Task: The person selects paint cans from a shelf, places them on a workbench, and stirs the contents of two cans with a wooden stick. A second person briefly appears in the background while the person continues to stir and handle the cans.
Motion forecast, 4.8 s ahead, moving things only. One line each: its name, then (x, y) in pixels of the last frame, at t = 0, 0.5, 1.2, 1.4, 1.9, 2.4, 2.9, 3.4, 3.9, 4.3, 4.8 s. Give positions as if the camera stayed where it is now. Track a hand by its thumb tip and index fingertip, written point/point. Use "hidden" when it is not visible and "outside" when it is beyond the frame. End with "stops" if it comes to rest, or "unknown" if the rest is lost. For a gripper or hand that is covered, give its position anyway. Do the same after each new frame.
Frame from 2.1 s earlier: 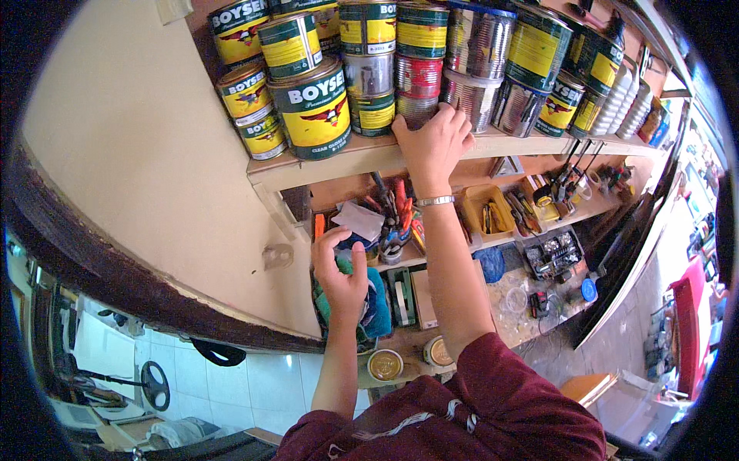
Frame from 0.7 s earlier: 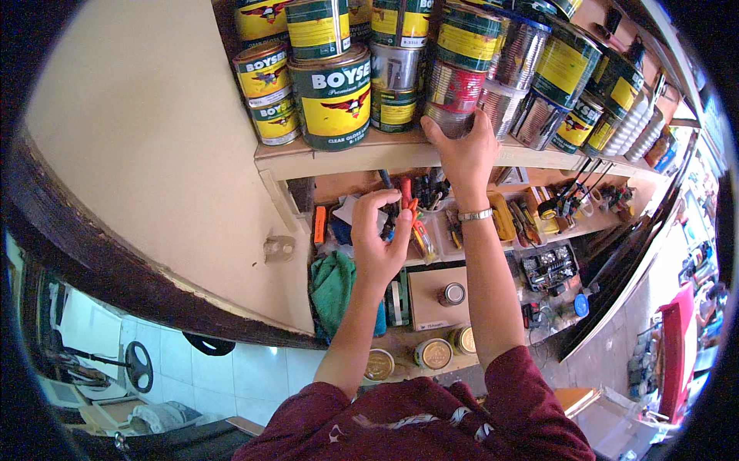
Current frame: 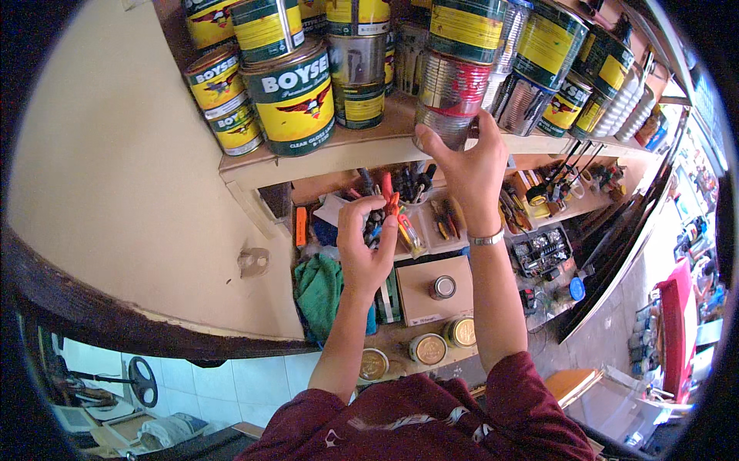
stack of three cans (silver, red, green-yellow): (455, 76) (458, 92) (496, 87) (495, 81) (437, 78) (418, 72) (418, 53) stops
left hand: (391, 217)/(380, 204) (401, 229)/(392, 216) (408, 272)/(398, 261) (402, 276)/(393, 265) (383, 281)/(374, 271) (374, 285)/(365, 276) (381, 295)/(370, 285) (385, 326)/(376, 315) (381, 332)/(371, 323) (376, 333)/(367, 324) (375, 337)/(367, 325)
right hand: (420, 131)/(461, 114) (429, 153)/(473, 123) (455, 145)/(482, 121) (452, 140)/(483, 124) (405, 130)/(441, 109) (393, 125)/(444, 101) (430, 87)/(467, 81) outside outside outside outside

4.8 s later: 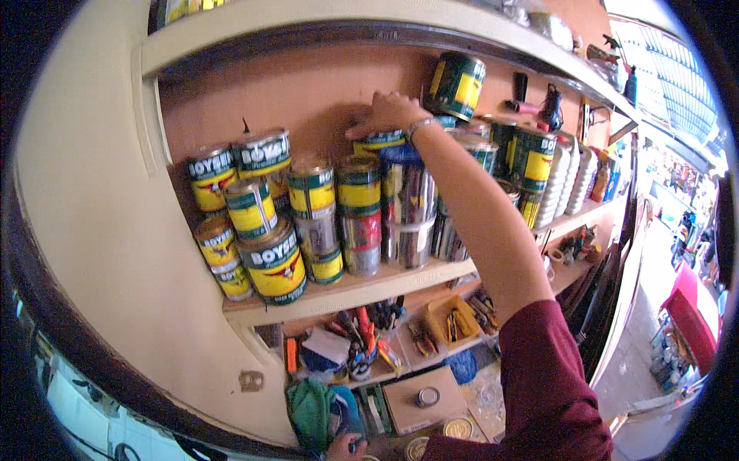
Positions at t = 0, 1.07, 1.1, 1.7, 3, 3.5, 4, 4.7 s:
Boysen can of tan paint: (457, 431) (457, 431) (457, 431) (448, 433) (518, 386) (521, 398) (508, 414) (498, 405)
round paint can lid: (458, 430) (458, 430) (458, 430) (451, 431) (538, 376) (566, 376) (594, 346) hidden
left hand: (367, 443)/(359, 433) (403, 456)/(396, 449) (411, 460)/(404, 453) outside (526, 411)/(498, 365) (524, 425)/(497, 385) (499, 420)/(479, 399) (476, 415)/(462, 417)
right hand: (346, 134)/(381, 98) (513, 413)/(515, 401) (509, 418)/(511, 406) (453, 445)/(438, 419) (538, 378)/(512, 348) (566, 372)/(527, 354) (608, 343)/(589, 331) (477, 425)/(459, 429)

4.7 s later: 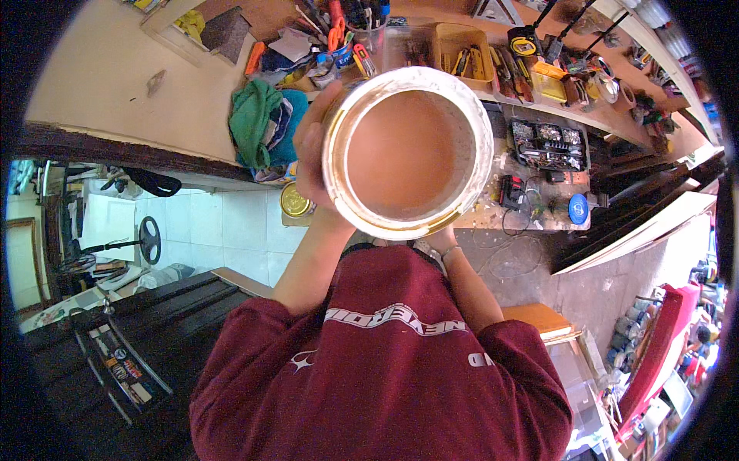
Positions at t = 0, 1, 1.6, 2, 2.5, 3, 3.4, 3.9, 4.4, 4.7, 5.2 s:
Boysen can of tan paint: (406, 153) (322, 116) (298, 110) (310, 112) (363, 139) (447, 209) (449, 221) (440, 232) (435, 237) (430, 232) (424, 230)
wooden stirring stick: hidden (447, 187) (449, 212) (461, 200) (572, 198) (578, 248) (542, 260) (502, 261) (485, 266) (472, 284) (466, 283)
left hand: (375, 155)/(312, 132) (368, 167)/(289, 110) (307, 148)/(273, 91) (316, 150)/(282, 87) (378, 193)/(336, 125) (434, 251)/(405, 165) (439, 262)/(421, 174) (433, 259)/(417, 175) (430, 247)/(417, 175) (427, 265)/(407, 176) (422, 262)/(407, 178)
right hand: (443, 203)/(425, 196) (442, 205)/(456, 204) (459, 237)/(462, 230) (467, 223)/(466, 224) (567, 194)/(569, 187) (572, 252)/(572, 229) (499, 259)/(504, 243) (476, 257)/(479, 237) (461, 257)/(458, 236) (442, 277)/(442, 260) (436, 282)/(443, 257)

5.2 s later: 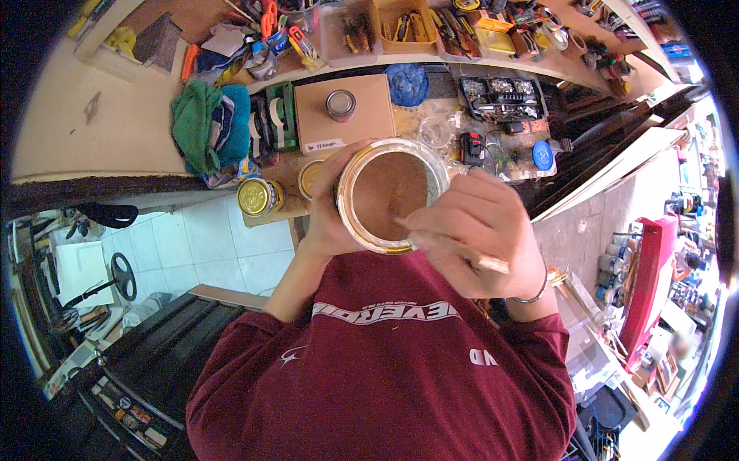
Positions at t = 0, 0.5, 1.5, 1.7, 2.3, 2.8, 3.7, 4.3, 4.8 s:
Boysen can of tan paint: (393, 196) (394, 194) (392, 187) (390, 186) (392, 187) (384, 181) (384, 180) (386, 180) (379, 177)
wooden stirring stick: (450, 243) (458, 222) (457, 207) (446, 230) (436, 216) (437, 217) (435, 203) (437, 204) (422, 202)
left hand: (395, 232)/(363, 149) (402, 236)/(361, 145) (402, 228)/(357, 141) (397, 227)/(356, 141) (395, 221)/(357, 139) (384, 214)/(344, 142) (388, 219)/(351, 140) (394, 216)/(363, 136) (395, 215)/(346, 130)
right hand: (417, 249)/(418, 221) (423, 225)/(425, 204) (429, 188)/(424, 171) (415, 224)/(414, 207) (408, 217)/(405, 204) (412, 200)/(405, 189) (402, 189)/(396, 172) (398, 182)/(390, 165) (385, 190)/(380, 175)

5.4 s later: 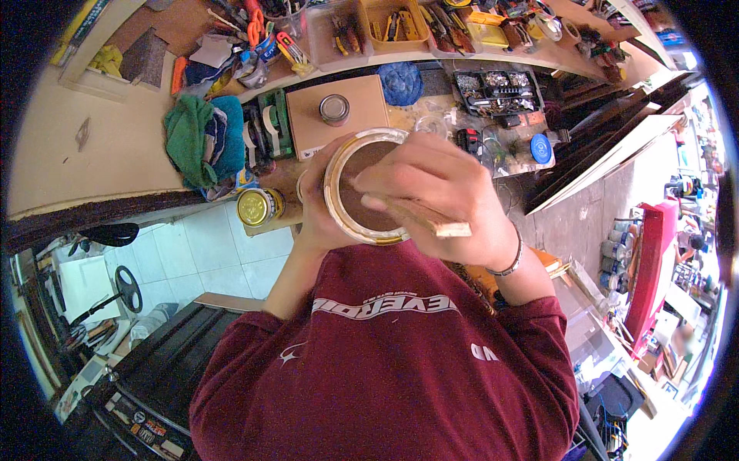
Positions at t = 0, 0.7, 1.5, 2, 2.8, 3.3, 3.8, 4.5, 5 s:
Boysen can of tan paint: (376, 187) (375, 184) (379, 185) (378, 188) (400, 201) (426, 199) (432, 176) stops
wooden stirring stick: (413, 210) (502, 168) (507, 171) (508, 170) (461, 169) stops
Boysen can with brown lid: (303, 186) (303, 186) (303, 186) (303, 186) (303, 186) (303, 186) (303, 186) (318, 186) (301, 176)
left hand: (392, 219)/(342, 144) (392, 218)/(345, 141) (396, 223)/(353, 149) (396, 227)/(338, 150) (400, 247)/(371, 169) (420, 226)/(406, 175) (432, 196)/(419, 157) (328, 210)/(303, 169) (294, 194)/(271, 145)
right hand: (382, 201)/(372, 188) (555, 166)/(543, 148) (577, 169)/(562, 154) (578, 174)/(565, 158) (428, 241)/(452, 160) (412, 229)/(421, 199) (426, 195)/(436, 175) (441, 229)/(448, 213) (414, 241)/(419, 234)

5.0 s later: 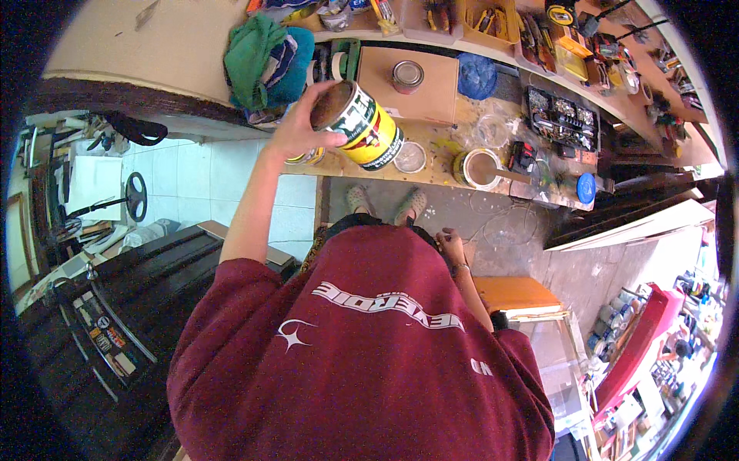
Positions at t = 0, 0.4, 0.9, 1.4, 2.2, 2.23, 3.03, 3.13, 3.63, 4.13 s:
Boysen can with brown lid: (357, 124) (340, 110) (361, 136) (355, 140) stops
Boysen can with gold lid: (304, 153) (304, 153) (304, 153) (300, 144) (280, 155) (278, 154) (297, 152) (300, 153) (305, 144) (303, 140)
left hand: (345, 139)/(337, 85) (327, 132)/(321, 59) (363, 157)/(353, 109) (321, 156)/(283, 130) (286, 170)/(251, 137) (284, 168)/(247, 134) (310, 167)/(273, 134) (315, 167)/(279, 139) (325, 153)/(288, 131) (325, 158)/(310, 151)
right hand: (436, 233)/(443, 229) (439, 229)/(444, 227) (441, 225)/(445, 222) (443, 233)/(448, 231) (441, 232)/(444, 229) (440, 231)/(444, 228) (433, 234)/(438, 233) (436, 224)/(443, 227) (438, 229)/(445, 229) (454, 226)/(458, 231)

